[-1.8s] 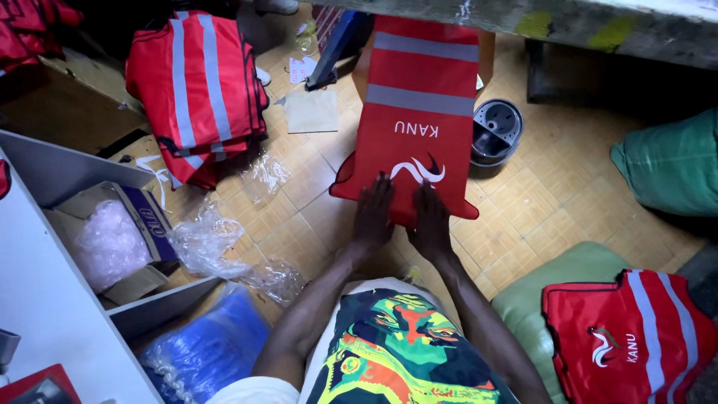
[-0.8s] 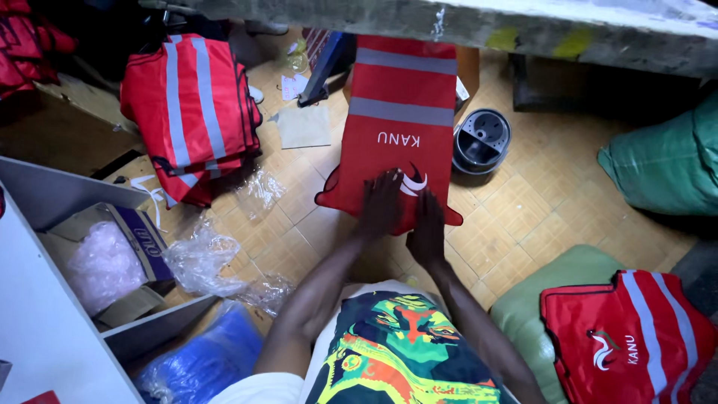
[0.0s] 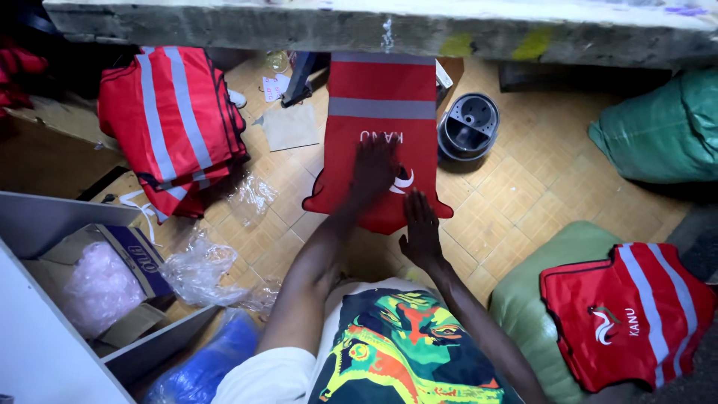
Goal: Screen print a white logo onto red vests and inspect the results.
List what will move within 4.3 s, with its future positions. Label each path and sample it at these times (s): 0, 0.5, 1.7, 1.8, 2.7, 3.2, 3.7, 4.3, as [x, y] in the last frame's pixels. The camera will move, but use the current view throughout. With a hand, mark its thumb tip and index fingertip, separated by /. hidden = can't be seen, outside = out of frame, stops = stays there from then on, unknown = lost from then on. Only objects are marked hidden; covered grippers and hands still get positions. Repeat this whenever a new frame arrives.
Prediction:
left hand: [401, 163]/[396, 136] [398, 198]/[398, 169] [305, 209]/[305, 207] [300, 226]/[293, 216] [300, 256]/[298, 239] [299, 248]/[300, 248] [301, 248]/[305, 242] [381, 220]/[379, 178]
right hand: [404, 240]/[406, 195] [408, 234]/[406, 197] [438, 229]/[441, 219] [448, 236]/[449, 231] [460, 261]/[462, 252] [463, 250]/[462, 251] [458, 245]/[453, 241] [381, 218]/[381, 186]

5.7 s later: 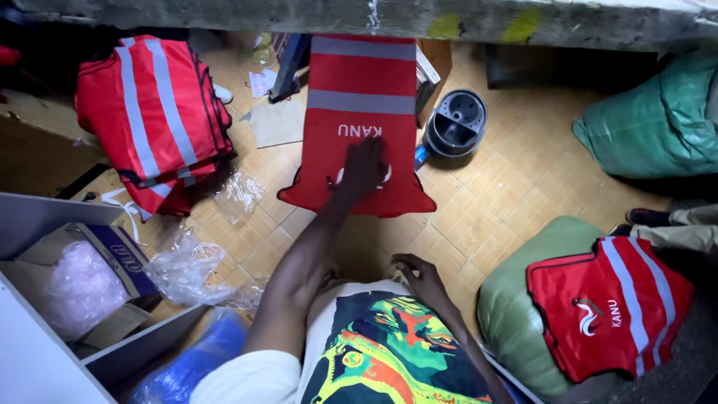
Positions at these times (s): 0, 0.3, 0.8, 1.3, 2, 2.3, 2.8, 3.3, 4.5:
red KANU vest: [359, 126] [302, 123] [155, 73] [155, 73] hidden hidden hidden hidden hidden
red KANU vest: hidden hidden [535, 91] [535, 91] [395, 139] [388, 145] [404, 154] [376, 137] [360, 127]
left hand: [386, 168]/[384, 143] [367, 218]/[367, 215] [348, 229]/[348, 220] [371, 234]/[377, 226] [352, 176]/[354, 180] [318, 196]/[316, 219] [325, 200]/[315, 209] [330, 192]/[326, 197] [288, 206]/[288, 215]
right hand: [397, 265]/[390, 256] [404, 247]/[394, 243] [384, 235]/[375, 230] [399, 239]/[390, 239] [458, 188]/[470, 184] [440, 200]/[426, 205] [441, 187]/[424, 196] [408, 192]/[419, 195] [423, 197]/[434, 199]

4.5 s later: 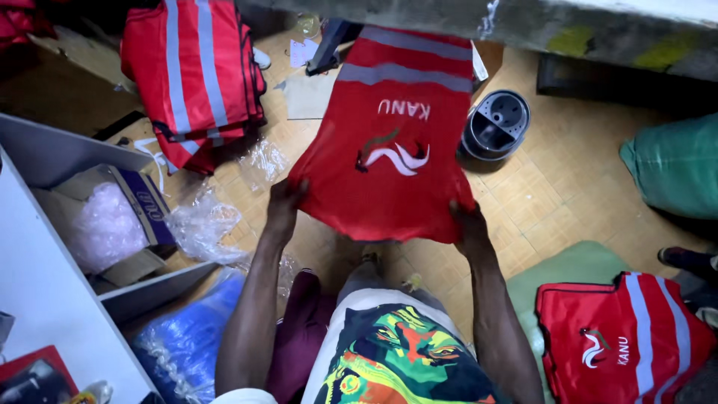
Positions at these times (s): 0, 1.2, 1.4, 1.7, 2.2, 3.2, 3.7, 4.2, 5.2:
red KANU vest: [397, 126] [444, 255] [446, 252] [442, 249] [471, 262] [659, 317] [710, 348] outside [650, 358]
left hand: [308, 186]/[307, 195] [340, 338]/[332, 332] [334, 332]/[323, 312] [319, 308]/[318, 301] [345, 322]/[337, 305] [504, 241]/[499, 218] [615, 256]/[602, 240] outside/[709, 304] [577, 289]/[573, 288]
right hand: [446, 199]/[456, 202] [484, 328]/[479, 316] [487, 328]/[486, 305] [489, 311]/[480, 291] [480, 280]/[478, 278] [701, 374]/[717, 357] outside outside outside

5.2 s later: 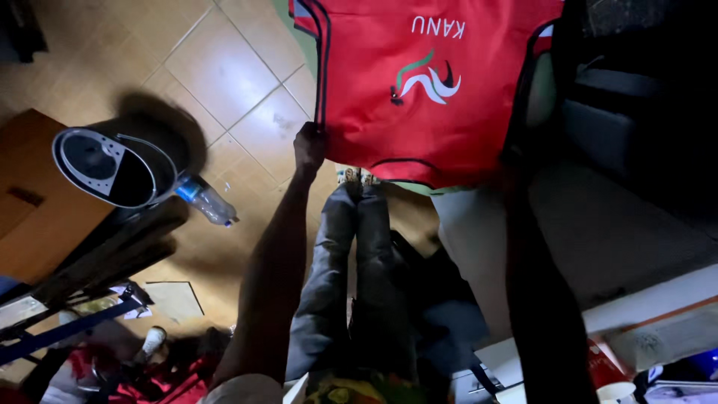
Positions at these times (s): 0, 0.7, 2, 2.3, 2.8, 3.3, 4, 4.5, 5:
red KANU vest: [426, 62] [422, 81] [403, 56] stops
left hand: [322, 132]/[323, 129] [326, 150]/[322, 141] [247, 301]/[249, 295] [224, 362]/[225, 356] outside outside outside outside outside
right hand: [494, 151]/[504, 150] [486, 176]/[487, 186] [334, 227]/[340, 226] [272, 266]/[281, 267] outside outside outside [191, 378]/[187, 365] outside

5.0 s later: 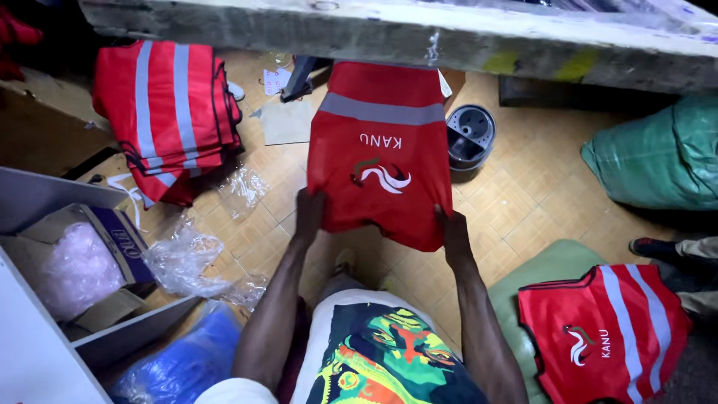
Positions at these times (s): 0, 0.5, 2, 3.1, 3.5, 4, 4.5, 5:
red KANU vest: [379, 148] [375, 153] [374, 193] [372, 197] [370, 200] [382, 224] [440, 224] [489, 234]
left hand: [323, 197]/[327, 198] [301, 204]/[305, 206] [287, 271]/[285, 282] [284, 271]/[285, 256] [297, 239]/[294, 249] [278, 257]/[283, 243] [338, 201]/[330, 172] [437, 175]/[435, 169]
right hand: [439, 207]/[435, 217] [436, 219]/[434, 228] [435, 285]/[442, 279] [432, 261]/[430, 257] [433, 251]/[430, 249] [483, 257]/[480, 247] [570, 263]/[565, 248] [607, 294]/[605, 288]

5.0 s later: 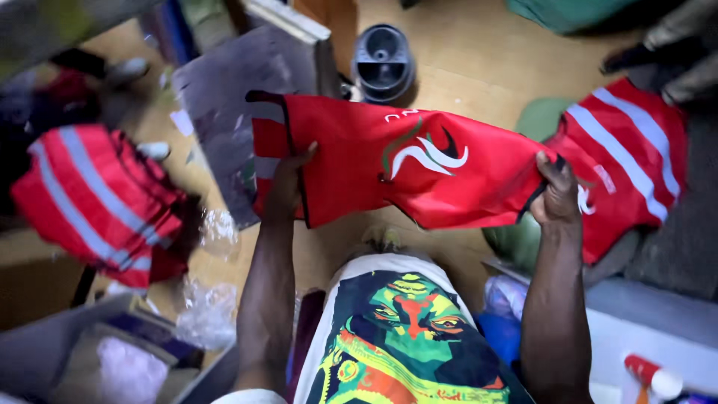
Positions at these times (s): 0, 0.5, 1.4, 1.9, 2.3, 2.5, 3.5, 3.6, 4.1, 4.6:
red KANU vest: [404, 166] [503, 169] [603, 169] outside outside [633, 174] [609, 172] stops
dark printing platen board: [224, 118] [224, 118] [224, 118] [224, 118] [224, 118] [224, 118] [224, 118] [224, 118] [224, 118] [270, 130]
left hand: [317, 143]/[318, 136] [437, 109]/[435, 104] [606, 107]/[580, 105] outside [717, 79]/[713, 67] [579, 145]/[578, 139] [519, 184]/[519, 177] [521, 174]/[517, 166] [411, 148]/[400, 143] [322, 193]/[317, 192]
right hand: [540, 158]/[536, 152] [630, 210]/[644, 201] [672, 221]/[668, 224] outside outside [654, 229]/[662, 236] [553, 210]/[553, 201] [548, 198]/[546, 188] [497, 147]/[498, 139] [416, 165]/[408, 163]

